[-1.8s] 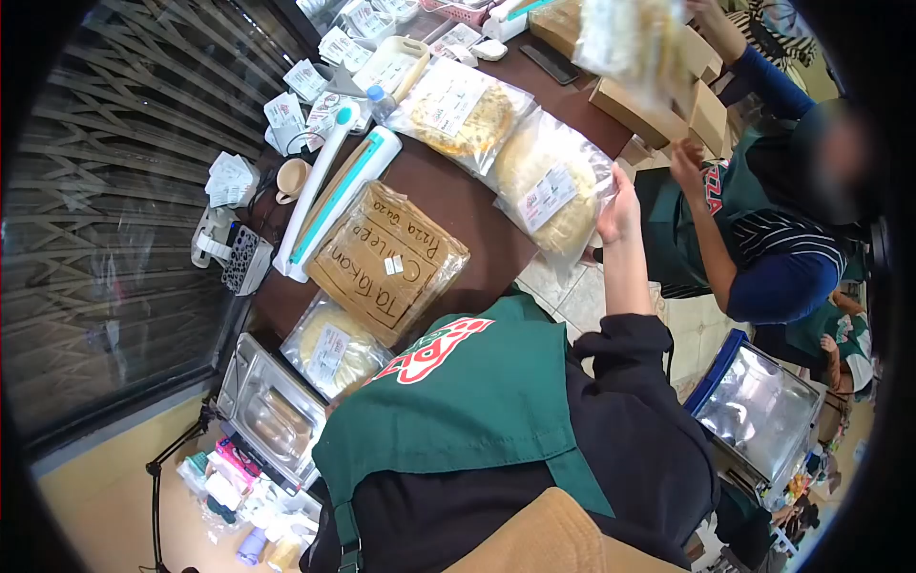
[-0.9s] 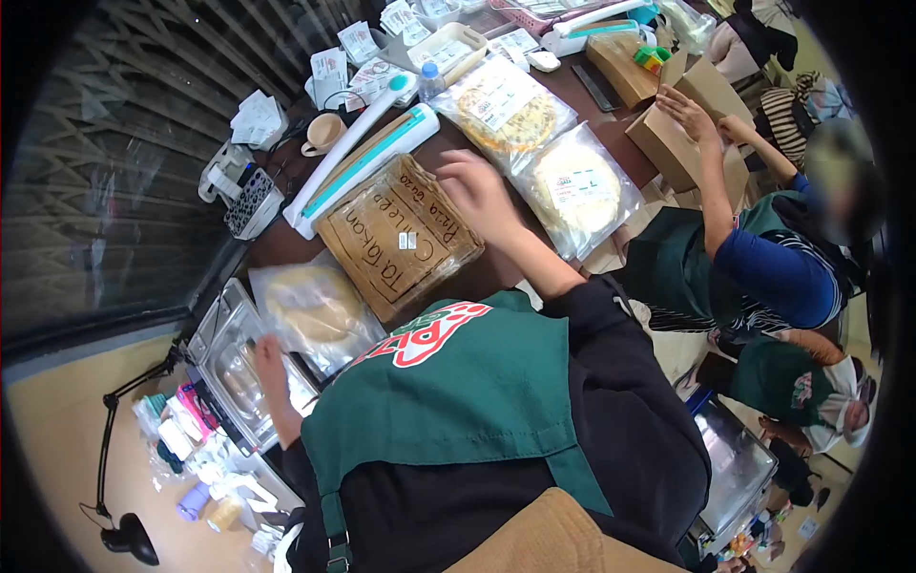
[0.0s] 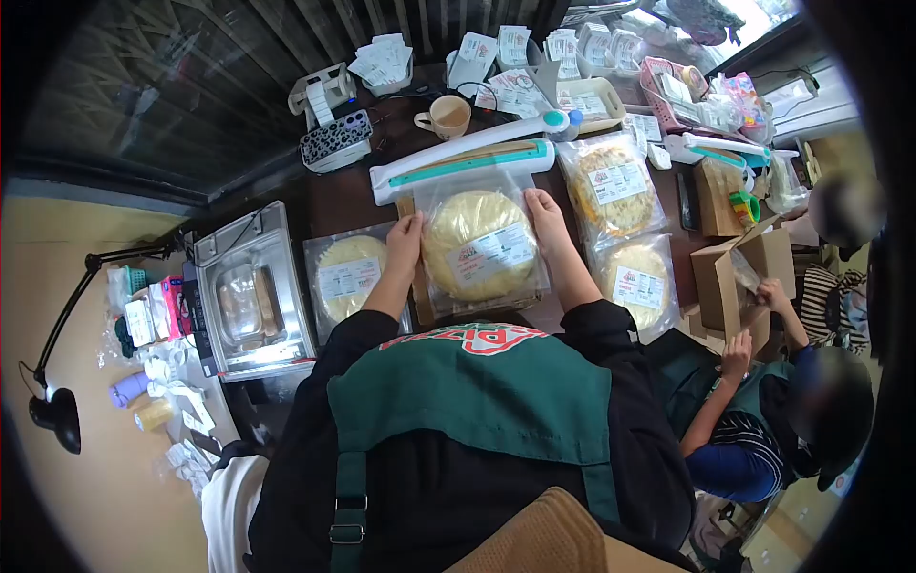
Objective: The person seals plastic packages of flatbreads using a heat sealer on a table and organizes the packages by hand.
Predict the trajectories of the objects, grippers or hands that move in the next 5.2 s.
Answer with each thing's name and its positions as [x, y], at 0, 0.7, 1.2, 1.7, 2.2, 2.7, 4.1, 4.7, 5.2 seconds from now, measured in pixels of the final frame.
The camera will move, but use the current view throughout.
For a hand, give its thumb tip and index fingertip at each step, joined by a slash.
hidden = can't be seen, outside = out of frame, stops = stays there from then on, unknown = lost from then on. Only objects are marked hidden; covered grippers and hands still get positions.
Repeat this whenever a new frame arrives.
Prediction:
bagged round flatbread with label: [479, 244] [472, 209] [465, 214] [462, 213] [462, 213] [464, 211] [454, 235] [469, 226] [603, 267]
left hand: [417, 213]/[423, 216] [452, 208]/[432, 186] [496, 226]/[485, 191] [469, 274]/[460, 243] [463, 278]/[461, 249] [462, 279]/[460, 248] [419, 305]/[403, 280] [323, 333]/[328, 334] [309, 320]/[318, 321]
right hand: [529, 189]/[521, 195] [504, 147]/[511, 153] [431, 138]/[458, 150] [436, 134]/[463, 148] [437, 135]/[463, 150] [439, 139]/[463, 154] [440, 160]/[456, 150] [522, 263]/[529, 271] [678, 280]/[663, 260]

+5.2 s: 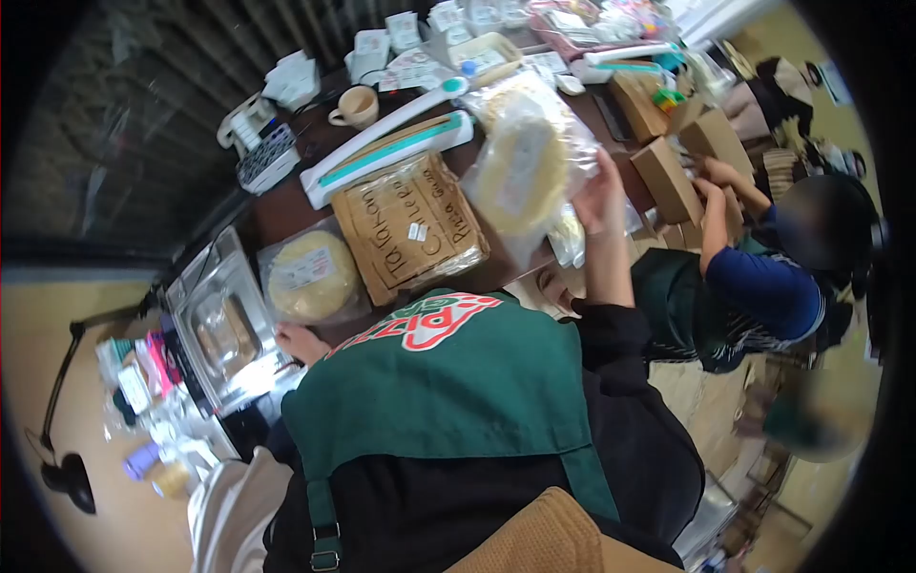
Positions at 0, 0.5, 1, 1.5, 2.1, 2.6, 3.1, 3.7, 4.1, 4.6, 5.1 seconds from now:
bagged round flatbread with label: [522, 169] [592, 193] stops
bagged round flatbread with label: [311, 276] [260, 262] [392, 270] [404, 215] [416, 219] [405, 207] [405, 192] stops
left hand: [277, 323]/[287, 323] [234, 282]/[236, 281] [337, 268]/[345, 259] [309, 227]/[328, 216] [351, 201]/[346, 200] [338, 189]/[338, 194] [345, 182]/[329, 181] [427, 189]/[416, 159] [424, 196]/[412, 165] [400, 241]/[380, 210] [398, 241]/[379, 212]
right hand: [600, 153]/[578, 142] [650, 201]/[640, 200] [377, 273]/[376, 257] [445, 154]/[423, 171] [449, 156]/[459, 174] [430, 138]/[439, 150] [441, 122]/[445, 132] [356, 116]/[385, 128] stops

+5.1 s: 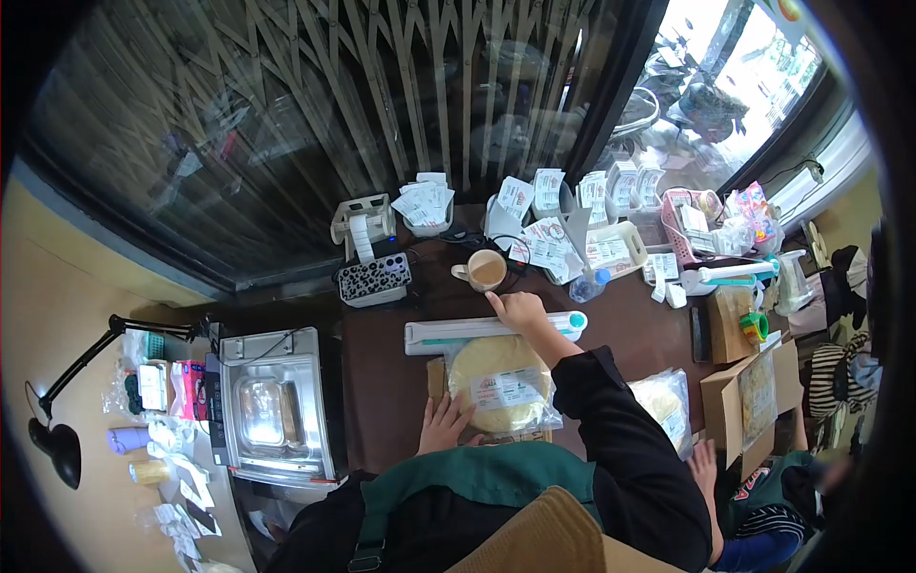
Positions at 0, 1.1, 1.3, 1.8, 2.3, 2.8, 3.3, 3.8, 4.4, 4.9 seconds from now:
bagged round flatbread with label: [499, 384] [501, 384] [500, 385] [500, 377] [502, 376] [661, 421] [649, 425] stops
left hand: [480, 436]/[474, 406] [478, 436]/[473, 407] [477, 435]/[473, 406] [477, 437]/[474, 409] [480, 439]/[469, 407] [577, 484]/[587, 453] [645, 550]/[639, 546] [614, 565]/[611, 558] outside outside
right hand: [489, 295]/[506, 312] [488, 295]/[505, 311] [489, 297]/[505, 309] [534, 311]/[529, 318] [552, 405]/[547, 401] [708, 446]/[702, 434] [662, 516]/[662, 514] outside outside [535, 535]/[542, 523]

